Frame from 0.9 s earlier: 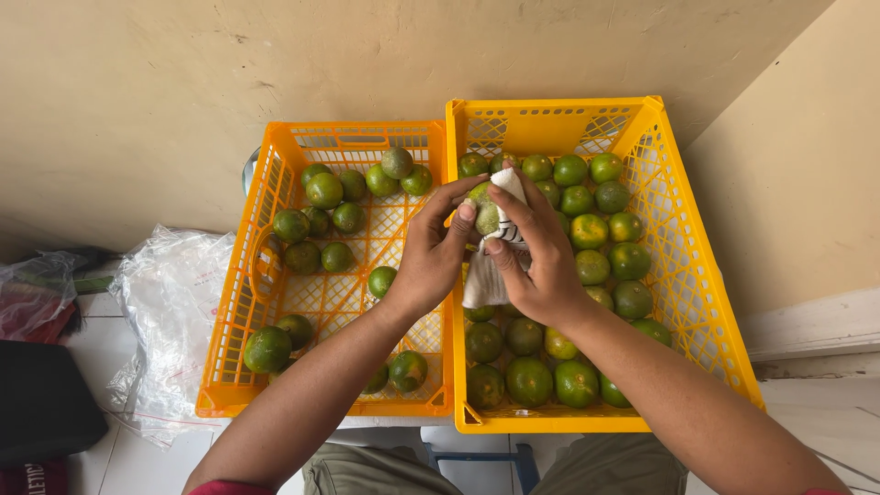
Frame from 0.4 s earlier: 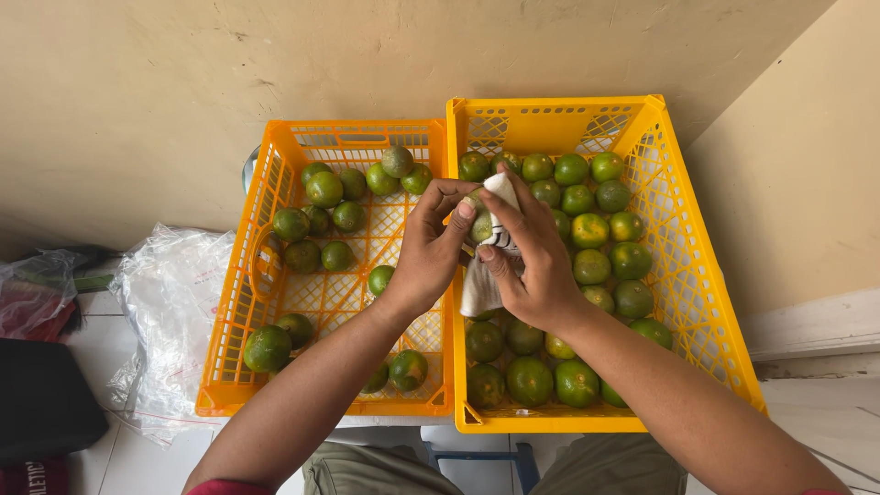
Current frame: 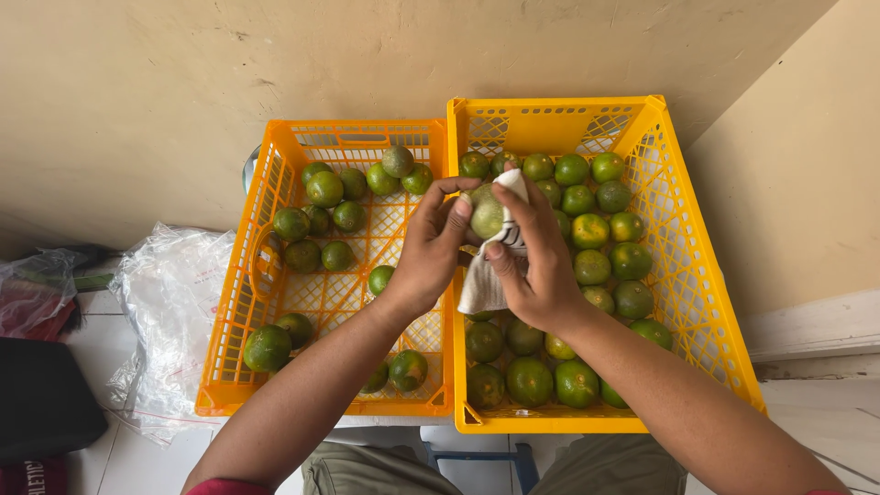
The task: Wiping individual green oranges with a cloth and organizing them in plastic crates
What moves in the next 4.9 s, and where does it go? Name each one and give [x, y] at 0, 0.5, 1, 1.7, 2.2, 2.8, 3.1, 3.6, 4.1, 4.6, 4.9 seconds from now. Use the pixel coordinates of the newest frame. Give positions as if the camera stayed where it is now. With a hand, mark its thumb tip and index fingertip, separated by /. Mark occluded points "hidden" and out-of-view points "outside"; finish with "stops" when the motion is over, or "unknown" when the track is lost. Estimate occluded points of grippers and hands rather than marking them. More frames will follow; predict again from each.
green orange: [485, 210] [480, 218] [482, 216] [506, 230] [498, 206] [500, 208] [484, 208] [479, 215] [480, 214] [475, 218] [507, 215]
white printed cloth: [495, 247] [493, 248] [496, 245] [521, 258] [514, 248] [516, 249] [499, 248] [494, 248] [495, 248] [489, 250] [514, 268]
left hand: [462, 202]/[475, 184] [455, 197]/[474, 190] [455, 201]/[470, 192] [503, 246]/[511, 195] [498, 231]/[493, 176] [492, 227]/[486, 177] [460, 205]/[473, 180] [446, 198]/[471, 187] [451, 203]/[466, 192] [441, 195]/[460, 195] [495, 232]/[496, 184]
right hand: [495, 245]/[497, 184] [484, 247]/[480, 189] [486, 245]/[478, 189] [543, 229]/[506, 171] [532, 220]/[520, 178] [539, 213]/[517, 172] [500, 232]/[501, 183] [484, 241]/[483, 192] [487, 241]/[487, 192] [483, 243]/[482, 195] [549, 213]/[520, 175]

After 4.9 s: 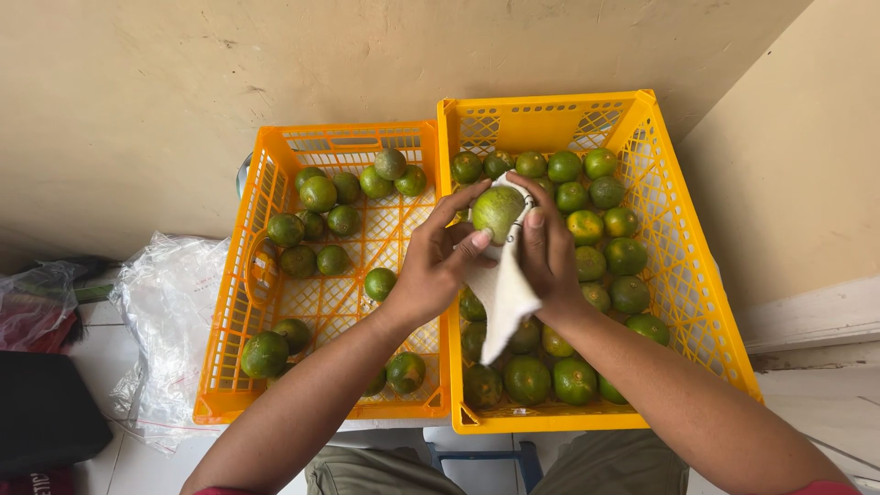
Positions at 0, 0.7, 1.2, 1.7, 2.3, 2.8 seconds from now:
green orange: [498, 214] [480, 215] [481, 223] [478, 229] [479, 217] [481, 211]
white printed cloth: [506, 267] [490, 254] [487, 256] [486, 259] [491, 249] [489, 250]
left hand: [487, 231]/[486, 184] [462, 213]/[468, 189] [459, 209]/[467, 183] [455, 207]/[468, 190] [454, 213]/[464, 185] [473, 220]/[477, 186]
right hand: [539, 212]/[510, 174] [502, 231]/[491, 184] [495, 241]/[488, 189] [493, 245]/[479, 193] [490, 241]/[484, 177] [491, 231]/[486, 182]

